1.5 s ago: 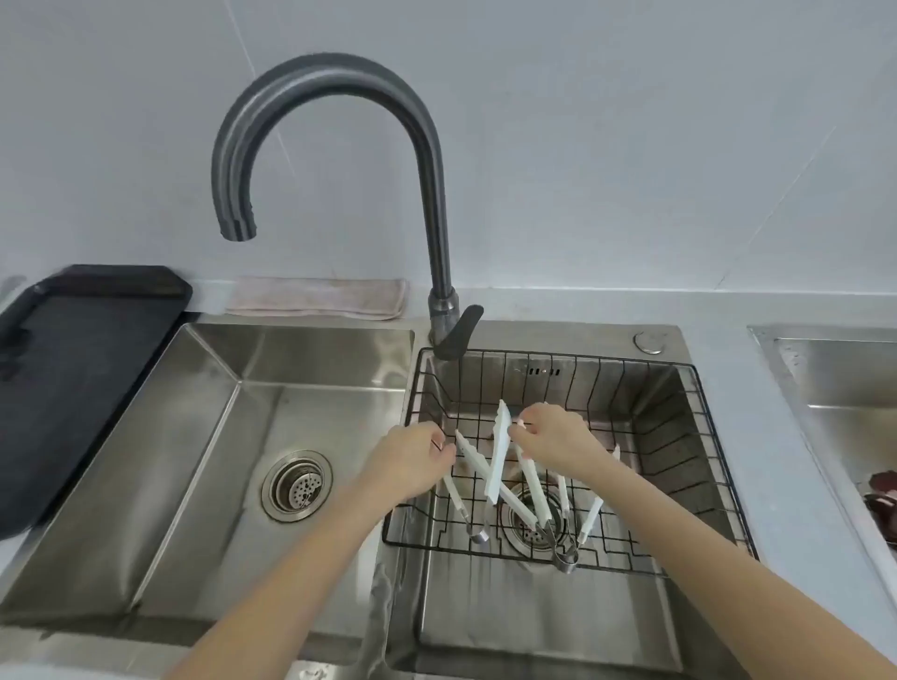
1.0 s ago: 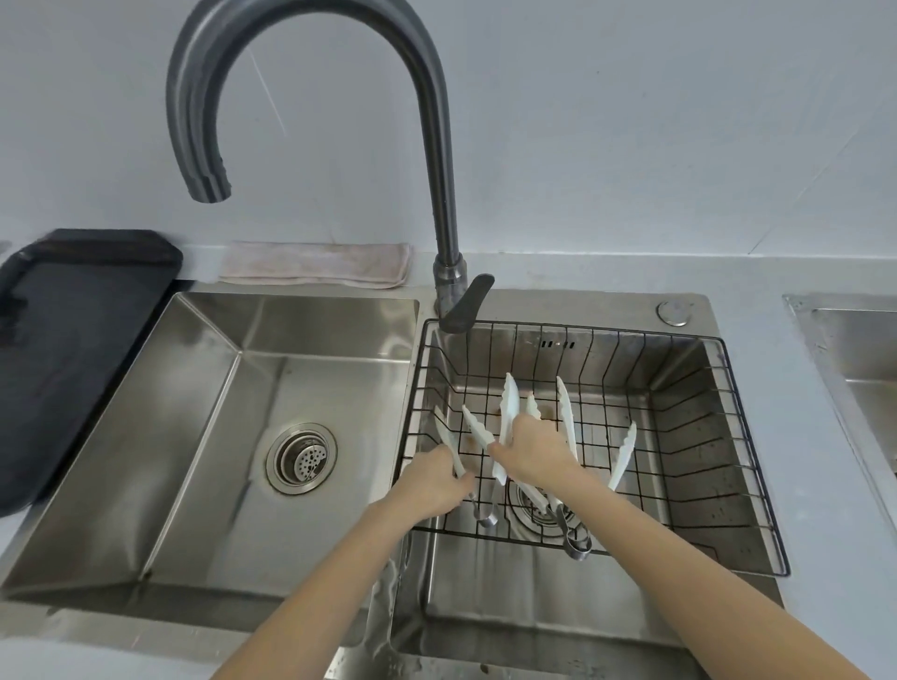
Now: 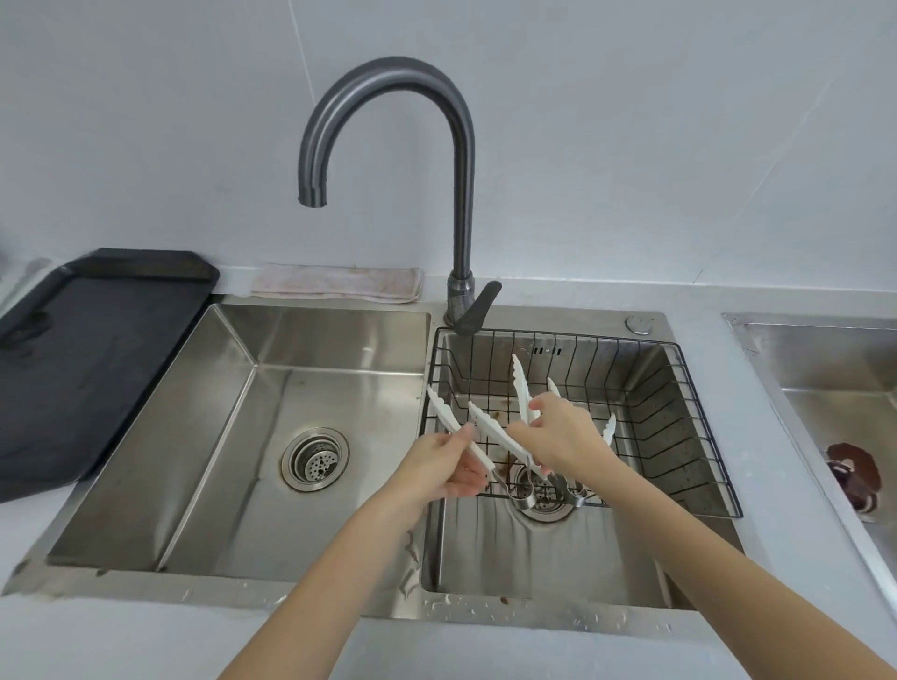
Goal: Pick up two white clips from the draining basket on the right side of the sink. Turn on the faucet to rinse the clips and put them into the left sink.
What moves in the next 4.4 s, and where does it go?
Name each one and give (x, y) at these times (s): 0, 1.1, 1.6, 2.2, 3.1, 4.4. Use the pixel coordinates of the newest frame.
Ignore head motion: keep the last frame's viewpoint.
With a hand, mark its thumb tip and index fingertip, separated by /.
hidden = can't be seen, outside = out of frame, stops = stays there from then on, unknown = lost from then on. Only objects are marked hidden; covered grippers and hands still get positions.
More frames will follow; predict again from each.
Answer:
white kitchen tongs: (493, 435) (301, 352) (305, 350) (297, 353) (287, 376) (272, 329)
left hand: (474, 421)/(482, 456) (291, 355)/(297, 340) (296, 354)/(301, 340) (293, 357)/(289, 342) (268, 363)/(274, 358) (248, 336)/(249, 316)
right hand: (508, 418)/(521, 406) (450, 301)/(467, 271) (487, 300)/(486, 281) (462, 308)/(471, 276) (356, 343)/(333, 345) (346, 270)/(328, 261)

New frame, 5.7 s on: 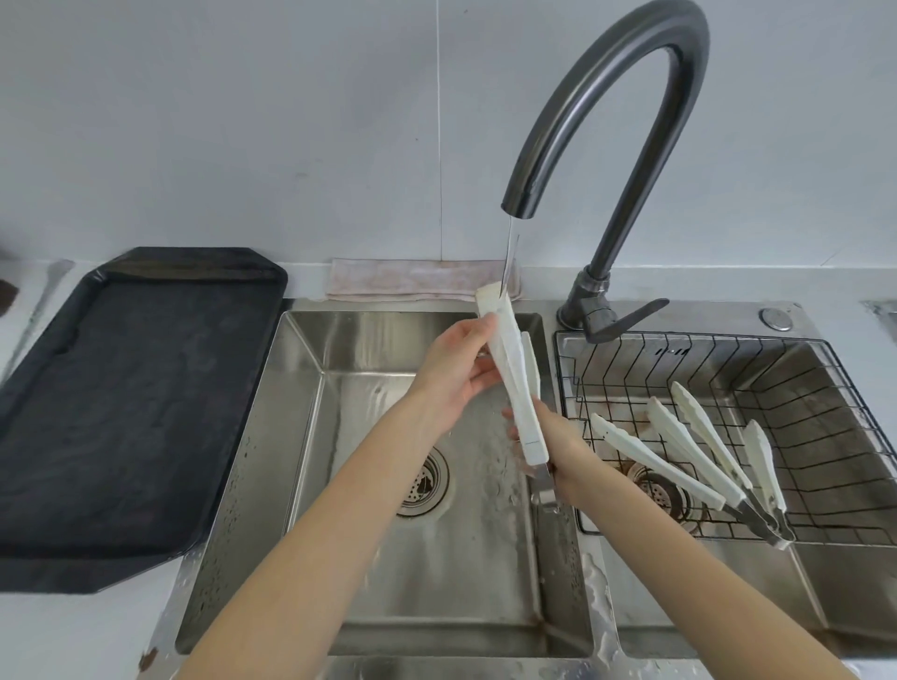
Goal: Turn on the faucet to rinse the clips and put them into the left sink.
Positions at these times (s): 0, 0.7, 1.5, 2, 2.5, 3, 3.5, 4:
white kitchen tongs: (523, 393) (560, 375) (534, 368) (467, 350) (465, 418) (471, 481) (469, 489) (473, 498)
left hand: (495, 316)/(503, 328) (481, 297)/(505, 310) (486, 294)/(493, 301) (438, 341)/(404, 280) (437, 419)/(426, 376) (458, 475)/(452, 445) (455, 483)/(440, 459) (462, 453)/(451, 414)
right hand: (521, 397)/(498, 416) (587, 369)/(566, 385) (533, 384)/(533, 406) (487, 330)/(480, 351) (486, 412)/(481, 433) (483, 478)/(486, 480) (485, 480)/(488, 480) (494, 445)/(502, 403)

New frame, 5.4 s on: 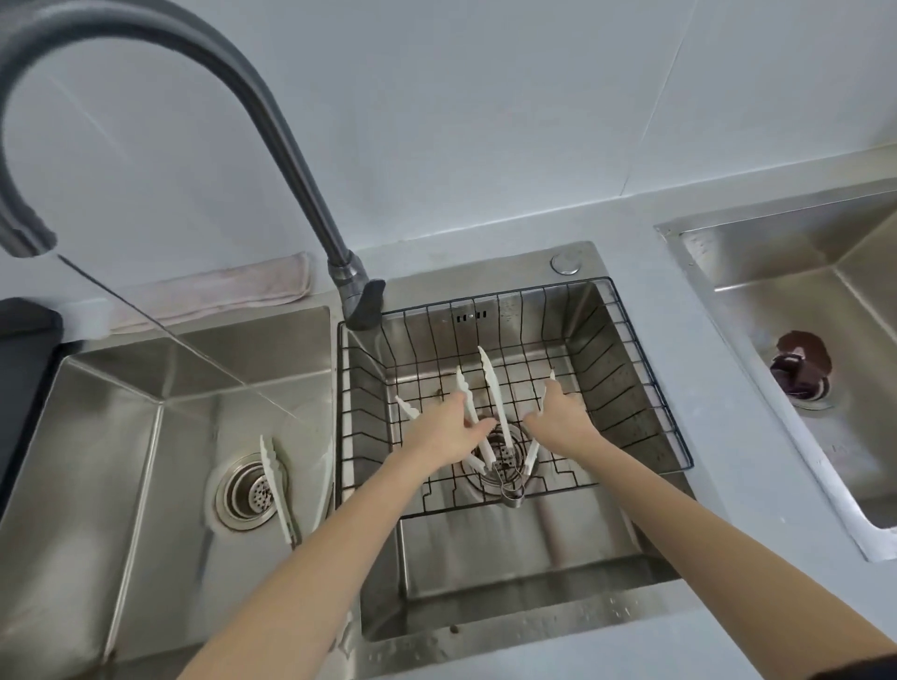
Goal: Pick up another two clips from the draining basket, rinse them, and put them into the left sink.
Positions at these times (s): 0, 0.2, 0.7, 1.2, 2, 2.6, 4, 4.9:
white kitchen tongs: (506, 432) (507, 433) (485, 397) (324, 432) (159, 434) (159, 417) (245, 391) (242, 403)
left hand: (493, 417)/(470, 407) (490, 422)/(471, 402) (454, 394)/(436, 365) (288, 419)/(287, 406) (128, 441)/(139, 419) (141, 419)/(163, 403) (228, 379)/(231, 374) (174, 307)/(192, 309)
right hand: (535, 411)/(549, 383) (535, 411)/(548, 379) (510, 375)/(548, 328) (370, 395)/(379, 370) (196, 352)/(182, 355) (155, 295)/(150, 328) (258, 333)/(239, 347) (290, 385)/(252, 408)

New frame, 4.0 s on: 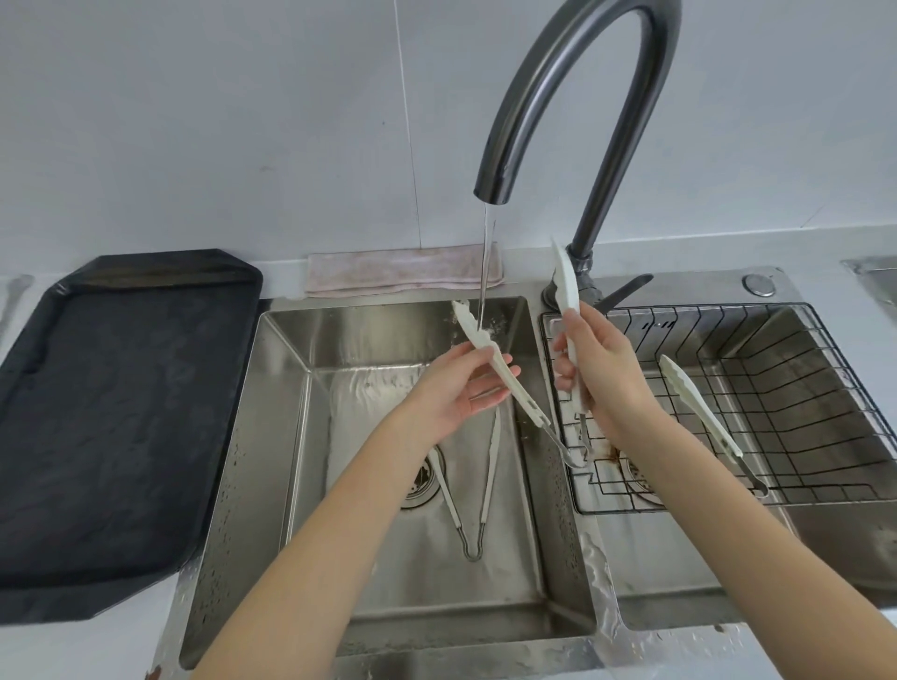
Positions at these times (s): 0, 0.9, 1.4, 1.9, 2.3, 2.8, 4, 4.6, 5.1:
white kitchen tongs: (537, 365) (529, 377) (536, 377) (506, 361) (463, 354) (470, 442) (471, 498) (466, 489) (469, 489)
left hand: (498, 351)/(505, 347) (487, 274)/(501, 279) (482, 295)/(489, 264) (449, 321)/(464, 315) (405, 323)/(421, 327) (446, 440)/(422, 390) (445, 498)/(430, 466) (430, 454)/(433, 437) (524, 399)/(514, 364)
right hand: (564, 310)/(552, 321) (547, 365)/(522, 382) (575, 350)/(550, 361) (532, 336)/(531, 322) (488, 330)/(477, 314) (499, 413)/(480, 409) (498, 489)/(496, 479) (472, 457)/(486, 421) (577, 400)/(575, 358)

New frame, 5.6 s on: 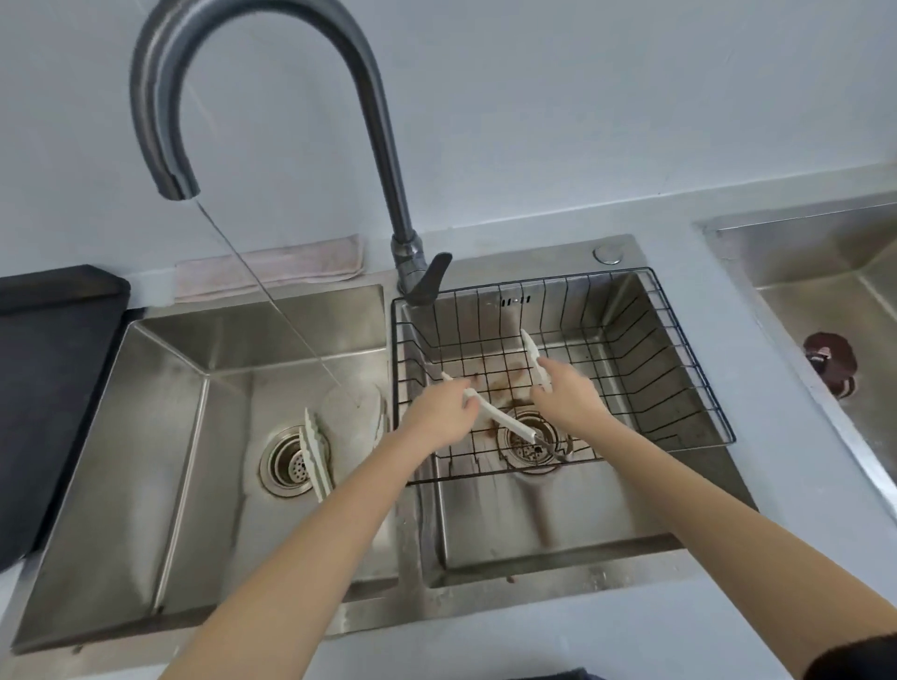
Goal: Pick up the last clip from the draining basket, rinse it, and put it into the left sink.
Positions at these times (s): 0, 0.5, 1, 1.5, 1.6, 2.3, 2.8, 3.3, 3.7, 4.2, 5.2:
white kitchen tongs: (512, 395) (518, 398) (499, 386) (341, 407) (299, 406) (235, 394) (244, 393) (242, 391) (268, 378) (311, 351) (343, 363)
left hand: (476, 390)/(474, 383) (503, 397)/(473, 397) (472, 377)/(467, 369) (294, 399)/(292, 383) (258, 399)/(256, 382) (191, 378)/(200, 368) (216, 391)/(232, 402) (223, 385)/(237, 395) (234, 368)/(248, 365) (301, 354)/(325, 347) (288, 317)/(292, 325)
right hand: (534, 382)/(536, 350) (541, 383)/(544, 364) (519, 373)/(526, 348) (366, 346)/(367, 333) (335, 342)/(337, 331) (276, 312)/(262, 320) (268, 269)/(239, 294) (248, 267)/(239, 292) (285, 298)/(274, 314) (269, 284)/(283, 261) (370, 302)/(351, 326)

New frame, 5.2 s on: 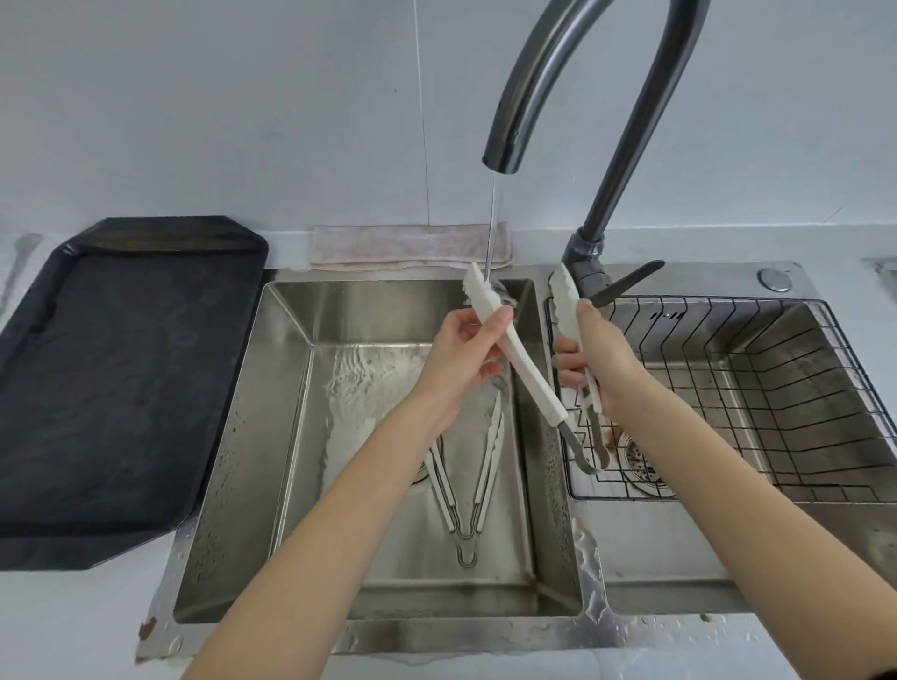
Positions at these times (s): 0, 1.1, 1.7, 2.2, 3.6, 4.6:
white kitchen tongs: (464, 488) (464, 488) (464, 488) (464, 488) (464, 488) (447, 438)
white kitchen tongs: (464, 470) (464, 470) (464, 470) (464, 470) (464, 470) (446, 426)
white kitchen tongs: (549, 365) (523, 359) (478, 339) (465, 425) (462, 469) (446, 416)
left hand: (510, 309)/(499, 316) (469, 259)/(474, 250) (407, 305)/(423, 304) (429, 409)/(412, 363) (439, 466)/(411, 447) (436, 431)/(433, 420)
right hand: (577, 302)/(550, 324) (557, 315)/(527, 318) (495, 263)/(488, 247) (504, 376)/(490, 365) (474, 460)/(512, 449) (458, 429)/(466, 413)

